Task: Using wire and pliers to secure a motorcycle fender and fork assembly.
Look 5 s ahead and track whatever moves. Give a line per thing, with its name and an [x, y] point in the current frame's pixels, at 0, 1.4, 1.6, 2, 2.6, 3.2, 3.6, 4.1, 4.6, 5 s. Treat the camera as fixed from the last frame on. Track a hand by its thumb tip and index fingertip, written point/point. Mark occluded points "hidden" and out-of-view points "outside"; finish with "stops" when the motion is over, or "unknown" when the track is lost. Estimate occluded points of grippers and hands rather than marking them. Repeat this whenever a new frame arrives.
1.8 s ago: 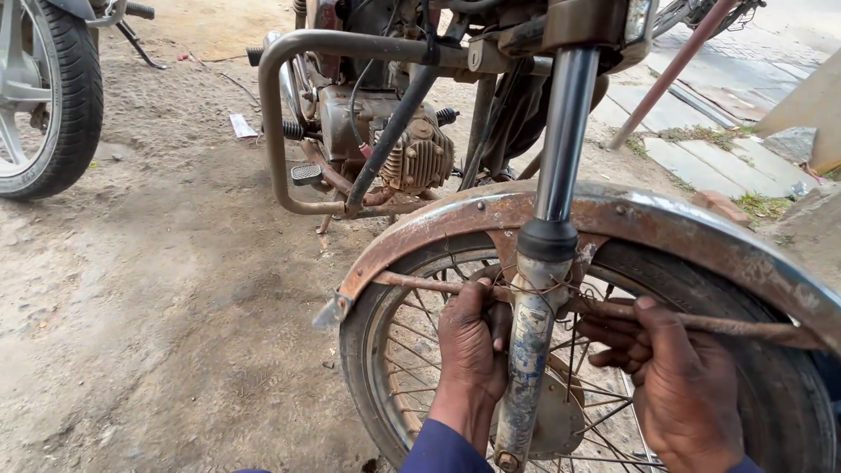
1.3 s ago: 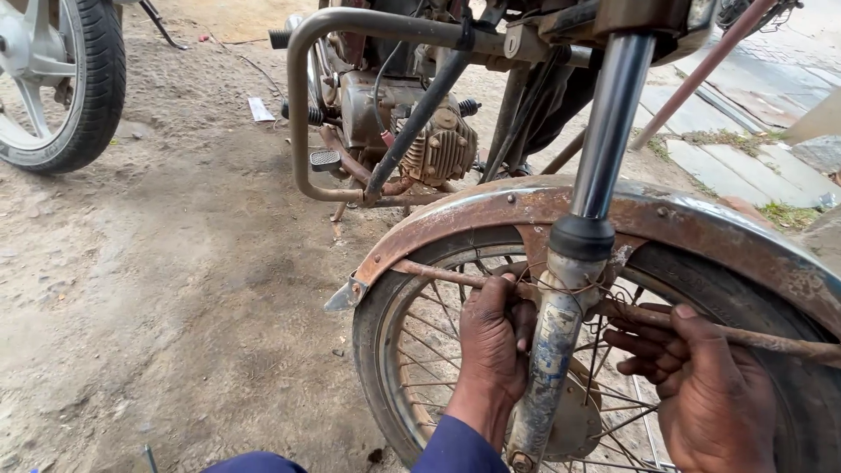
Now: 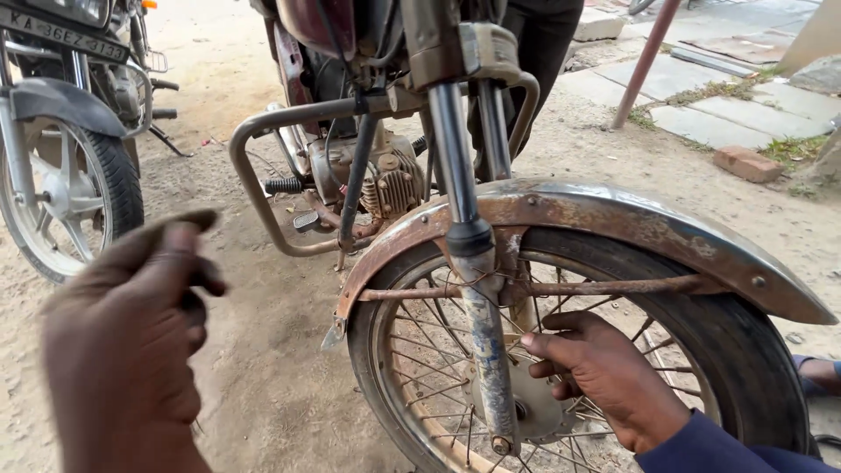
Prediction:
thin rusty binding wire: [476, 284] [493, 279] [493, 278] [492, 279] [484, 280] stops
left hand: [136, 224]/[162, 218] [444, 282]/[467, 278] [464, 282]/[470, 288] [456, 284]/[461, 272] [431, 272]/[430, 272] [416, 300]/[416, 310] [418, 298]/[431, 312] [463, 314]/[482, 323] [486, 328]/[502, 333] [492, 335]/[509, 342]
right hand: [529, 330]/[540, 343] [536, 305]/[523, 307] [523, 303]/[513, 308] [522, 308]/[518, 324] [589, 317]/[590, 318] [691, 380]/[683, 387] [673, 390]/[670, 408] [609, 371]/[604, 403] [511, 312]/[514, 344] [634, 214]/[623, 241]

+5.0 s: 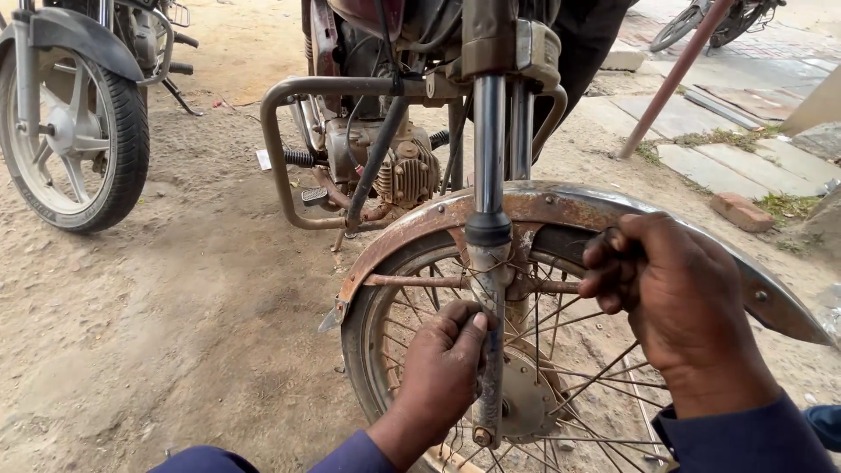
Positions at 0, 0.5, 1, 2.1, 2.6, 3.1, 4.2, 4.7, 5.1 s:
thin rusty binding wire: [489, 271] [492, 274] [492, 272] [489, 275] [481, 275] [483, 267] [474, 264] stops
left hand: [485, 319]/[499, 328] [483, 326]/[487, 334] [448, 302]/[448, 325] [425, 283]/[441, 300] [430, 277]/[452, 299] [479, 308]/[475, 350] [484, 311]/[463, 344] stops
right hand: [632, 222]/[619, 245] [644, 209]/[624, 228] [662, 258]/[635, 300] unknown

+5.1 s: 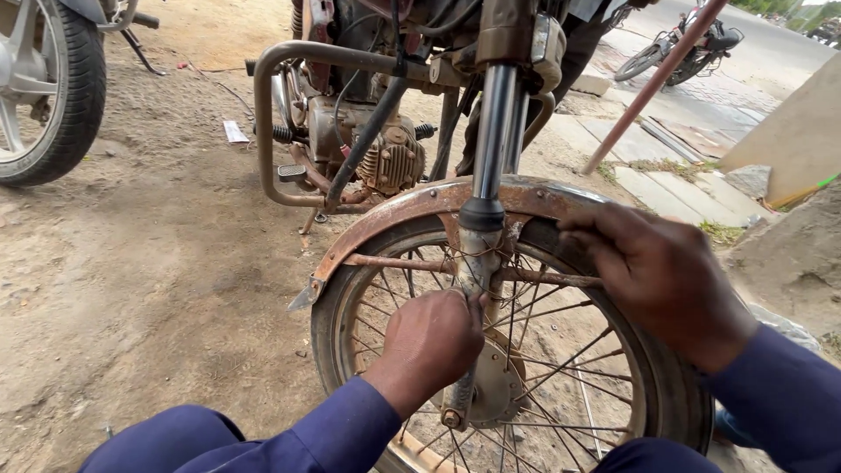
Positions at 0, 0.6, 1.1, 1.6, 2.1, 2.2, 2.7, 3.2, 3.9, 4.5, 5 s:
left hand: [485, 302]/[461, 336] [503, 313]/[457, 341] [509, 308]/[462, 341] [510, 309]/[461, 334] [512, 310]/[465, 333] [512, 309]/[462, 334] [512, 301]/[462, 322] [507, 301]/[464, 323] [511, 300]/[462, 300] [484, 298]/[463, 334] [491, 288]/[455, 336]
right hand: [574, 255]/[566, 228] [565, 260]/[566, 253] [582, 312]/[584, 273] [558, 300]/[583, 282] [536, 295]/[546, 268] [539, 301]/[542, 293] [491, 320]/[494, 320] [477, 374]/[480, 370] [501, 369]/[505, 332] [492, 337]/[495, 361] [482, 344]/[489, 359]

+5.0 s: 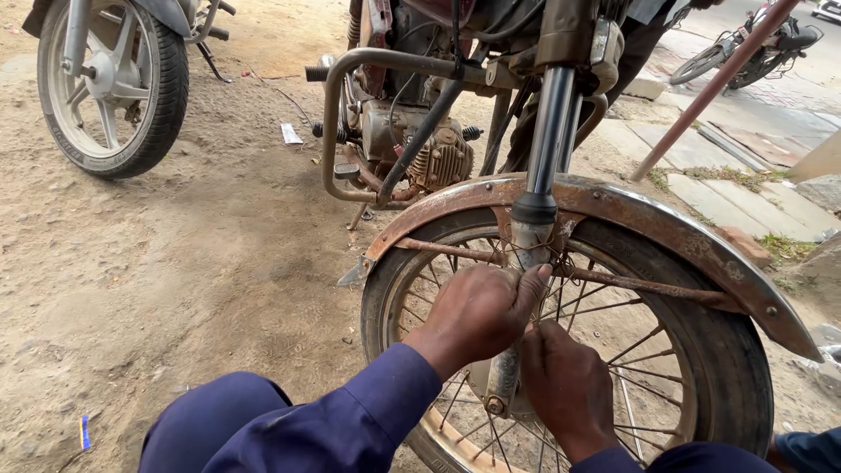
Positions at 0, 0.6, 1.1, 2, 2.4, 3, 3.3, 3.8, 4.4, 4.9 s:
thin rusty binding wire: [531, 250] [529, 256] [530, 270] [531, 261] [529, 261] [531, 257] [536, 252] [537, 257] [535, 261] [533, 264]
left hand: [543, 275]/[505, 319] [543, 300]/[521, 336] [506, 288]/[514, 296] [514, 276]/[508, 283] [516, 299]/[505, 310] [533, 316]/[510, 311] [544, 328]/[519, 300] [530, 275]/[515, 317] [542, 275]/[524, 287] [520, 262]/[517, 262]
right hand: [529, 332]/[534, 348] [529, 337]/[528, 359] [548, 331]/[549, 318] [549, 315]/[545, 320] [547, 304]/[535, 300] [539, 302]/[548, 323] [537, 315]/[551, 320] [568, 322]/[568, 324] [520, 323]/[502, 313] [549, 308]/[536, 343]

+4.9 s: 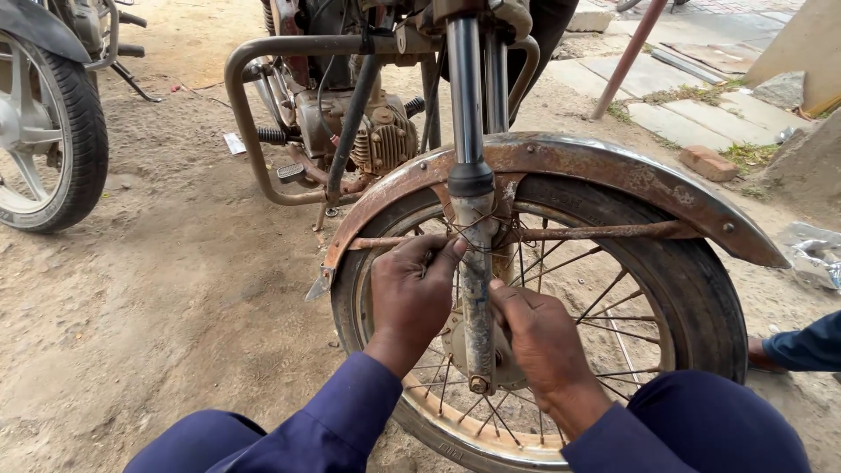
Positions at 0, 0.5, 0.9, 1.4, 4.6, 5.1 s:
thin rusty binding wire: [476, 239] [477, 241] [474, 238] [475, 241] [517, 256] [517, 256]
left hand: [460, 240]/[458, 240] [452, 239]/[453, 243] [437, 231]/[443, 222] [415, 222]/[435, 234] [466, 307]/[492, 264] [470, 302]/[439, 280]
right hand: [502, 280]/[496, 319] [507, 257]/[500, 285] [504, 253]/[491, 279] [515, 251]/[505, 275] unknown

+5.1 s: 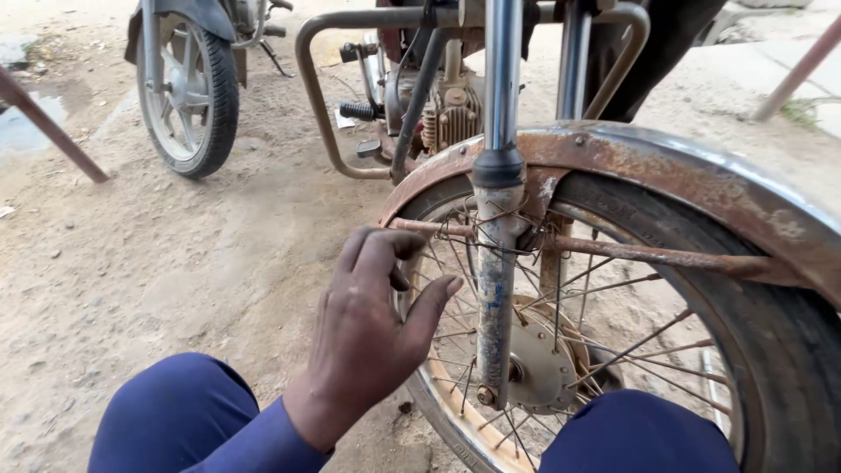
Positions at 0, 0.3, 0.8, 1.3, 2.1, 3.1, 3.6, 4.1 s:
thin rusty binding wire: [499, 239] [473, 227] [457, 219] [444, 214] [474, 222] [489, 221] [485, 222] [500, 228]
pink-handled pliers: hidden hidden [499, 335] [535, 326] [543, 335] [566, 323] [551, 384] hidden
left hand: [452, 275]/[427, 246] [453, 229]/[431, 198] [440, 218]/[436, 206] [424, 230]/[426, 220] [430, 235]/[426, 225] [474, 305]/[480, 294] [430, 283]/[442, 262] [459, 288]/[466, 294]

